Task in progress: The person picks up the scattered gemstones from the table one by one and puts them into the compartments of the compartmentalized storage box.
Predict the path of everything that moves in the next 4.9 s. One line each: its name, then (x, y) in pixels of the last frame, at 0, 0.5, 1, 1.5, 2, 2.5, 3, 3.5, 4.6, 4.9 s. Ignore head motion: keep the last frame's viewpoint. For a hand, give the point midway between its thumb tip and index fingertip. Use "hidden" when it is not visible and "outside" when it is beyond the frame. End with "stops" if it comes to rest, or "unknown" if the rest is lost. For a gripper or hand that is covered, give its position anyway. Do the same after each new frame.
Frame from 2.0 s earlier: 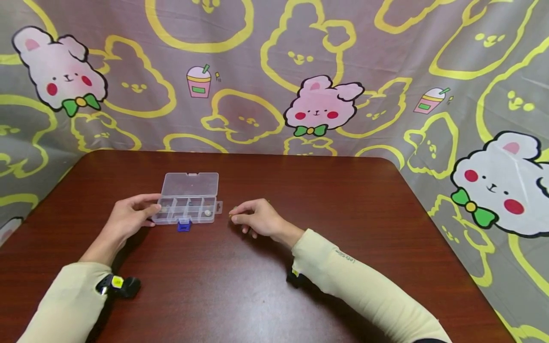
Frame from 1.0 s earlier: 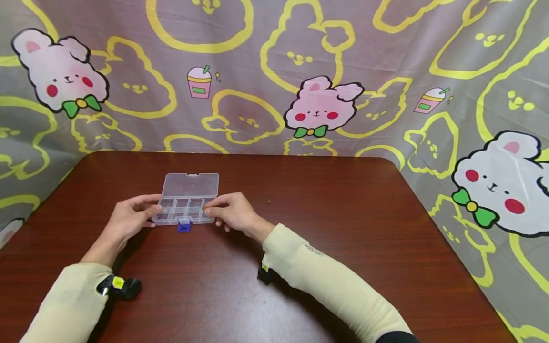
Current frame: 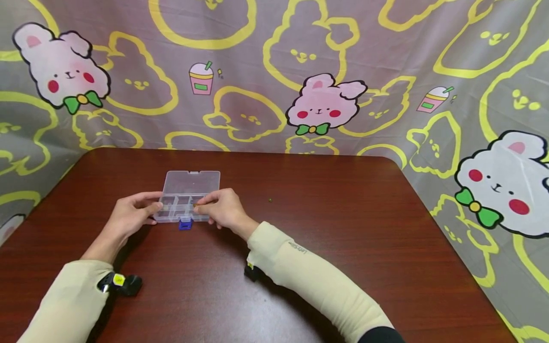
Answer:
right hand: (193, 209) (192, 210) (199, 208) (234, 213) (262, 223) (274, 211) (272, 201) stops

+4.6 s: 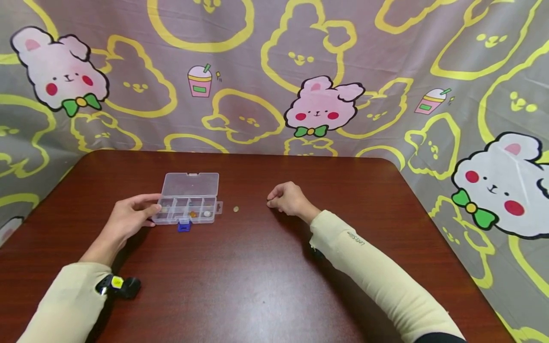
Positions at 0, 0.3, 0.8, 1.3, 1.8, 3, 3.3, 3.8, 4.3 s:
tiny dark green gemstone: (269, 201) (269, 202) (271, 203) (266, 209) (257, 213) (216, 219) (204, 217) (191, 209) (182, 207)
right hand: (268, 204) (268, 205) (271, 206) (267, 210) (257, 215) (215, 222) (204, 219) (190, 209) (181, 207)

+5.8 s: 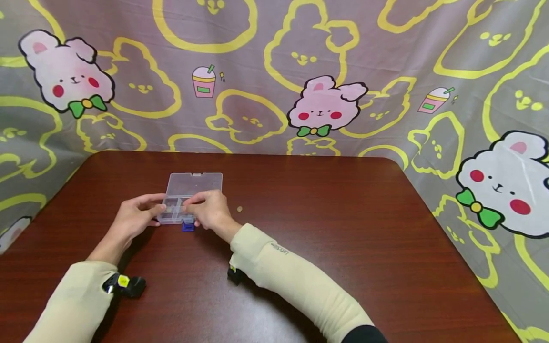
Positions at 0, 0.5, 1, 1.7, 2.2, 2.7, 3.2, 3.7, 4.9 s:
right hand: (181, 209) (204, 202) (230, 204) (240, 210) (238, 210) (237, 210) (239, 211) (232, 214) (239, 218)

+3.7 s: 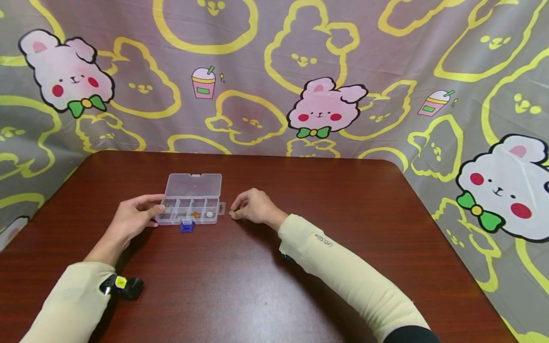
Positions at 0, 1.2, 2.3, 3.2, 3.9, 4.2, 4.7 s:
pale yellow-green gemstone: (232, 212) (237, 217) (218, 216) (187, 205) (167, 208) (165, 209) hidden
right hand: (231, 215) (237, 219) (217, 219) (186, 207) (166, 208) stops

